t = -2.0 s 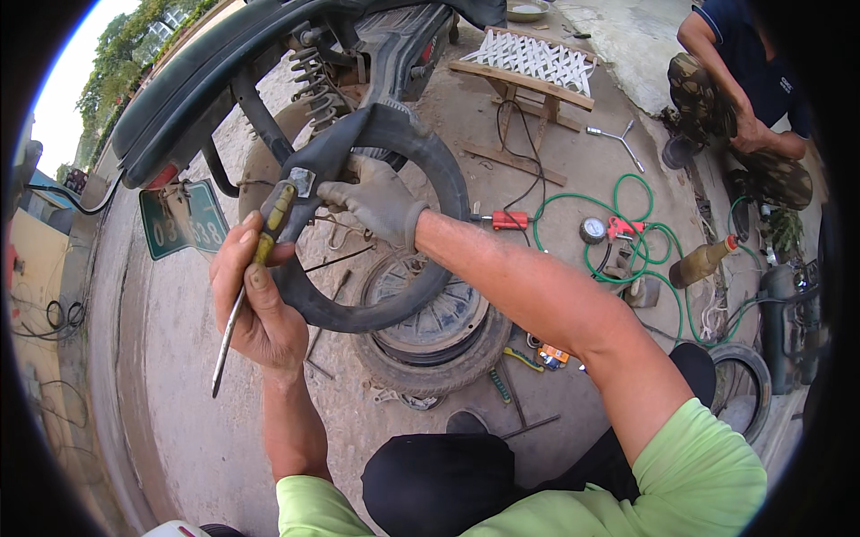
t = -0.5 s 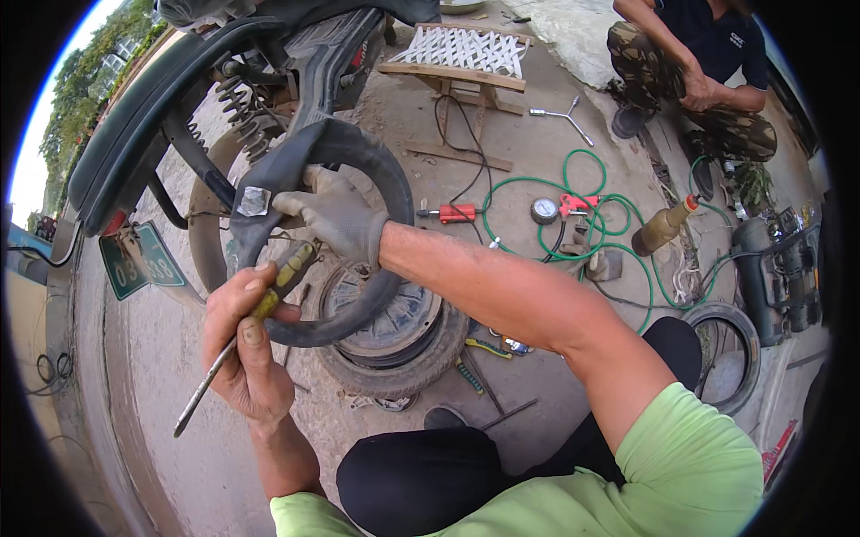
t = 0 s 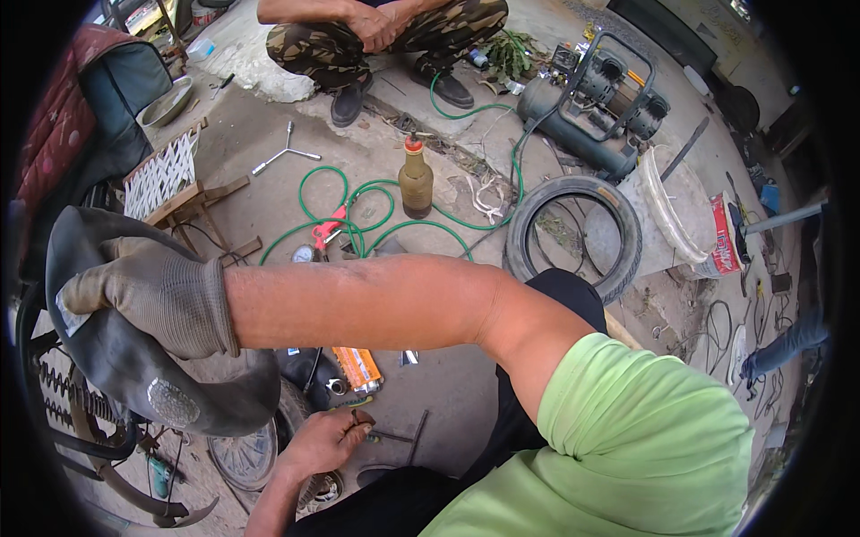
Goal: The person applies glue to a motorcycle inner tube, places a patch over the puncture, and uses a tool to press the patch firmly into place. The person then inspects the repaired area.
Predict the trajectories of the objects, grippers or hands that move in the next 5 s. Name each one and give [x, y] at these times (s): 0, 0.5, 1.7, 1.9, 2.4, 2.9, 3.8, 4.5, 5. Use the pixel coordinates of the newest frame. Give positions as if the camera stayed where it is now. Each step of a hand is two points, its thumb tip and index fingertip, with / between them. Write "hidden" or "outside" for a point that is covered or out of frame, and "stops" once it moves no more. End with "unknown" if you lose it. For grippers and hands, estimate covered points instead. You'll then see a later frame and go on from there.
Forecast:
black rubber inner tube: [148, 360] [406, 304] [333, 239] [294, 250] [268, 216] [300, 214] [323, 197] [318, 203] [284, 231]
screwdriver with yellow and black handle: [370, 432] [417, 377] stops
left hand: [367, 429]/[367, 425] [386, 361]/[382, 359] [210, 92]/[200, 91] [153, 118]/[139, 100] [160, 125]/[169, 89] [233, 142]/[238, 121] [242, 139]/[258, 122] [228, 141]/[250, 117] [117, 177]/[151, 138]
right hand: [70, 300]/[63, 295] [242, 217]/[238, 205] [260, 145]/[263, 133] [256, 134]/[266, 140] [278, 169]/[259, 150] [271, 162]/[254, 148] [261, 145]/[249, 157] [261, 135]/[249, 148] [258, 239]/[232, 219]

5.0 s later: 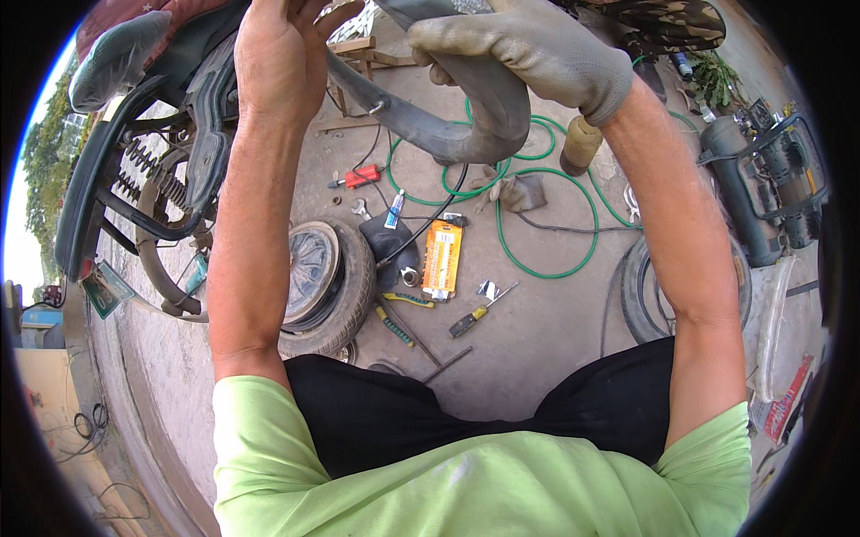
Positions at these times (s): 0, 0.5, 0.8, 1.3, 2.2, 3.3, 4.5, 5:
black rubber inner tube: [437, 87] [468, 132] [472, 168] [459, 179] [483, 187] [587, 237] [566, 313] [566, 313]
left hand: outside [312, 40]/[338, 68] [357, 112]/[363, 112] [372, 140]/[370, 147] [428, 123]/[428, 134] [473, 143]/[467, 160] [413, 52]/[432, 60] [381, 9]/[411, 27]
right hand: [408, 73]/[389, 55] [439, 57]/[436, 91] [440, 114]/[421, 122] [434, 158]/[451, 136] [465, 177]/[467, 158] [517, 129]/[531, 122] [458, 68]/[461, 73] [420, 50]/[425, 41]

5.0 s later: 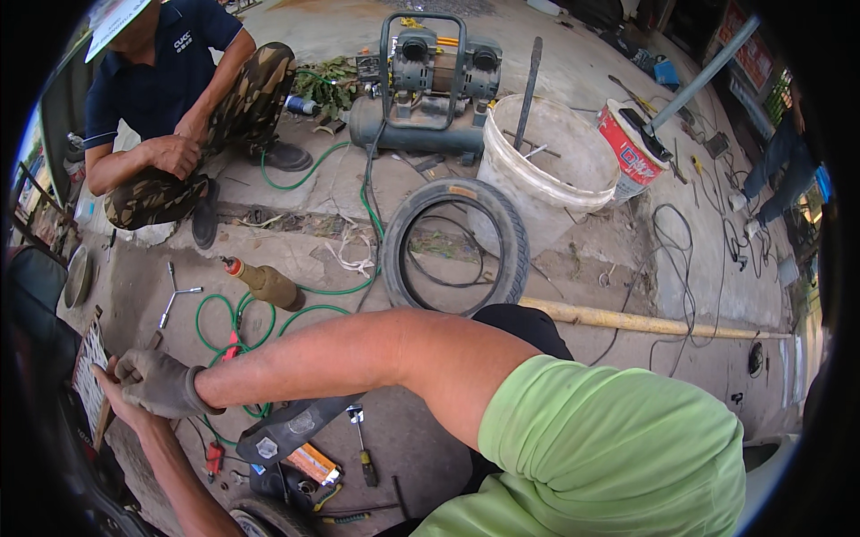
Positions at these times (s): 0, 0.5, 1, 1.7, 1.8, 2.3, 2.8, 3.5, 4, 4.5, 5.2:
left hand: [95, 366]/[117, 356] [102, 379]/[115, 381] [116, 372]/[133, 385] [117, 377]/[130, 379] [142, 369]/[152, 372] [181, 369]/[181, 372] [199, 372]/[187, 377] [214, 378]/[214, 382] [144, 380]/[144, 366] [125, 382]/[122, 368] [138, 383]/[143, 379]
right hand: [127, 394]/[125, 380] [147, 443]/[139, 426] [157, 416]/[158, 418] [127, 334]/[125, 336] [127, 319]/[123, 318] [128, 319]/[125, 318] [134, 317]/[128, 316] [135, 343]/[133, 342] [122, 336]/[127, 360] [145, 370]/[129, 361] [123, 332]/[114, 337]

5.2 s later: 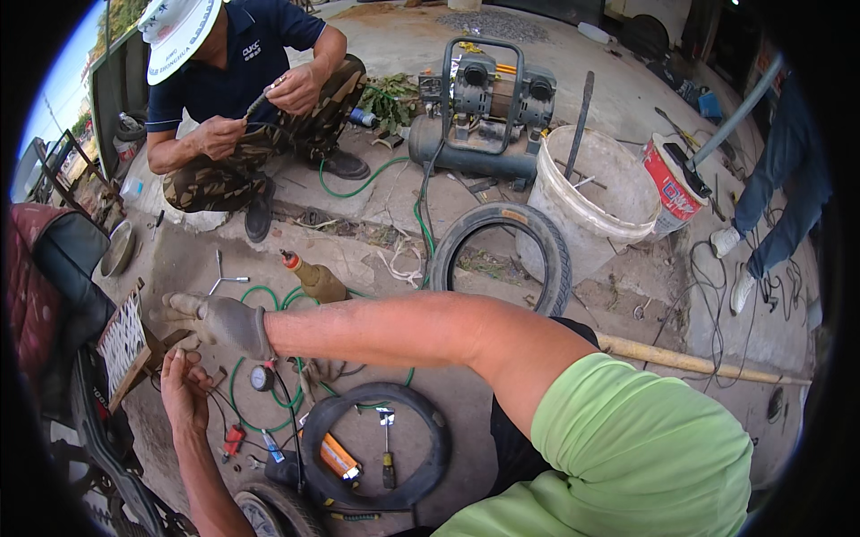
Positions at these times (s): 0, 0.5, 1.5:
left hand: [181, 351]/[186, 348] [256, 349]/[248, 353] [299, 373]/[300, 384]
right hand: [177, 301]/[164, 304] [180, 278]/[167, 284] [187, 332]/[185, 349]

